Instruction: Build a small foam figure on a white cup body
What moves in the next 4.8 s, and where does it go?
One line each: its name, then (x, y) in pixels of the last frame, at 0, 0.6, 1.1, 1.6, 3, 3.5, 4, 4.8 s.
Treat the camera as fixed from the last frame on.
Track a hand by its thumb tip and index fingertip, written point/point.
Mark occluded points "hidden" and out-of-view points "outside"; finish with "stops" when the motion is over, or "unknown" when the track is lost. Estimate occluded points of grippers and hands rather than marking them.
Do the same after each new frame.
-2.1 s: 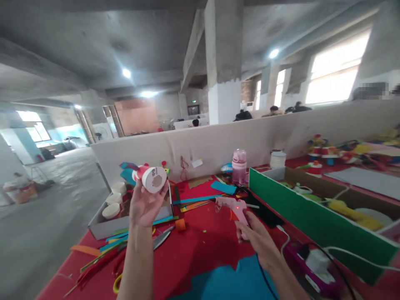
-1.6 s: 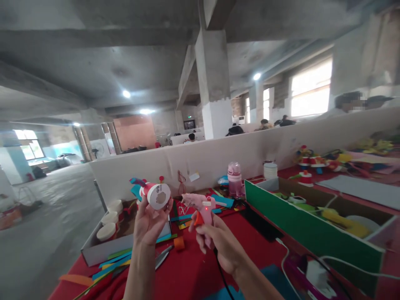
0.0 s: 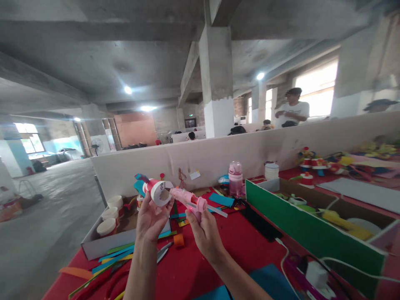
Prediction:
red and white paper cup figure with blue foam head: (154, 191) (154, 190) (156, 190) (155, 190) (152, 201) (153, 203) (157, 205) (157, 205)
pink hot glue gun: (191, 201) (191, 201) (191, 202) (192, 201) (193, 211) (195, 220) (196, 219) (192, 221)
left hand: (150, 191)/(156, 182) (149, 191)/(154, 181) (150, 191)/(156, 182) (150, 191)/(156, 182) (146, 200)/(155, 195) (144, 201)/(153, 194) (151, 203)/(159, 198) (151, 204)/(161, 197)
right hand: (188, 211)/(184, 207) (189, 210)/(185, 207) (189, 211)/(186, 211) (190, 211)/(187, 205) (191, 221)/(188, 216) (195, 233)/(191, 227) (194, 233)/(191, 229) (193, 232)/(188, 226)

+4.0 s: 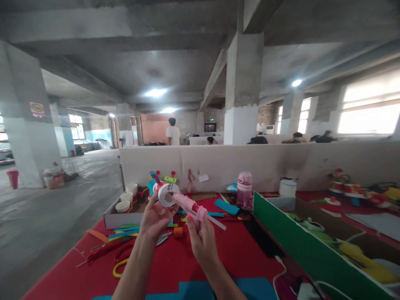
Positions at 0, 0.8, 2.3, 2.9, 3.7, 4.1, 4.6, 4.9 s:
pink hot glue gun: (193, 208) (190, 210) (190, 217) (190, 217) (192, 218) (194, 216) stops
right hand: (189, 218)/(187, 216) (188, 218)/(186, 213) (188, 226)/(186, 226) (188, 228)/(185, 225) (191, 228)/(189, 223) (193, 226)/(191, 219) stops

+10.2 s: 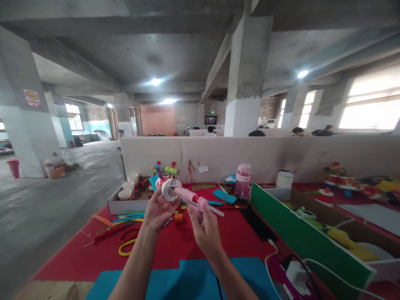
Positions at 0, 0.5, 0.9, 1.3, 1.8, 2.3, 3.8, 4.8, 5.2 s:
pink hot glue gun: (193, 200) (196, 200) (196, 199) (198, 199) (199, 199) (199, 200) (199, 203) (194, 208) (197, 205)
right hand: (191, 209)/(189, 206) (192, 209)/(190, 205) (194, 208)/(191, 205) (196, 208)/(194, 203) (197, 209)/(195, 202) (196, 209)/(195, 203) (196, 212)/(194, 209) (191, 217)/(189, 215) (194, 212)/(190, 216)

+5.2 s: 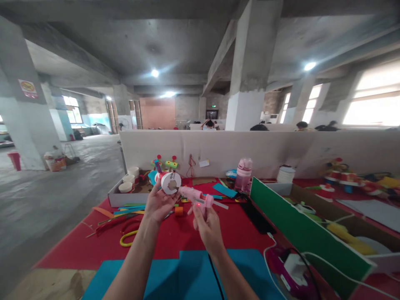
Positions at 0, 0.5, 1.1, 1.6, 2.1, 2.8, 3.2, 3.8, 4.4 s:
red and white paper cup figure with blue foam head: (166, 181) (161, 195) (161, 197) (161, 196) (164, 197) (166, 198) stops
pink hot glue gun: (198, 198) (227, 213) (227, 218) stops
small orange foam cylinder: (179, 211) (179, 211) (179, 211) (178, 210) (181, 199) (179, 203) (179, 203) (179, 202) (177, 210)
left hand: (162, 179)/(170, 176) (155, 193)/(162, 189) (156, 196)/(161, 192) (156, 197)/(161, 192) (161, 197)/(167, 193) (163, 198)/(169, 195) (163, 198)/(170, 195) (164, 198)/(170, 197) (172, 200)/(169, 196)
right hand: (195, 205)/(191, 209) (221, 213)/(223, 223) (217, 210)/(223, 219) (178, 215)/(178, 206) (180, 205)/(181, 196) (175, 208)/(178, 200) (175, 208)/(178, 200) (177, 207)/(179, 200) (173, 213)/(178, 209)

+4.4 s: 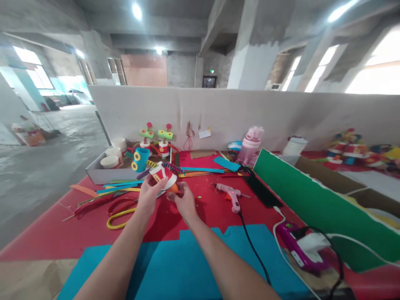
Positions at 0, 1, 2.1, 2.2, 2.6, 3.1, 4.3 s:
red and white paper cup figure with blue foam head: (161, 176) (170, 176) (173, 178) (173, 177) (173, 179) (175, 179) (173, 171)
left hand: (167, 177)/(162, 172) (175, 183)/(166, 174) (176, 185)/(167, 175) (177, 185)/(168, 175) (177, 186)/(168, 176) (178, 186)/(169, 176) (180, 176)/(171, 169)
right hand: (169, 191)/(175, 186) (165, 195)/(165, 186) (169, 197)/(166, 188) (170, 197)/(167, 188) (171, 199)/(168, 189) (171, 197)/(168, 188) (176, 190)/(177, 183)

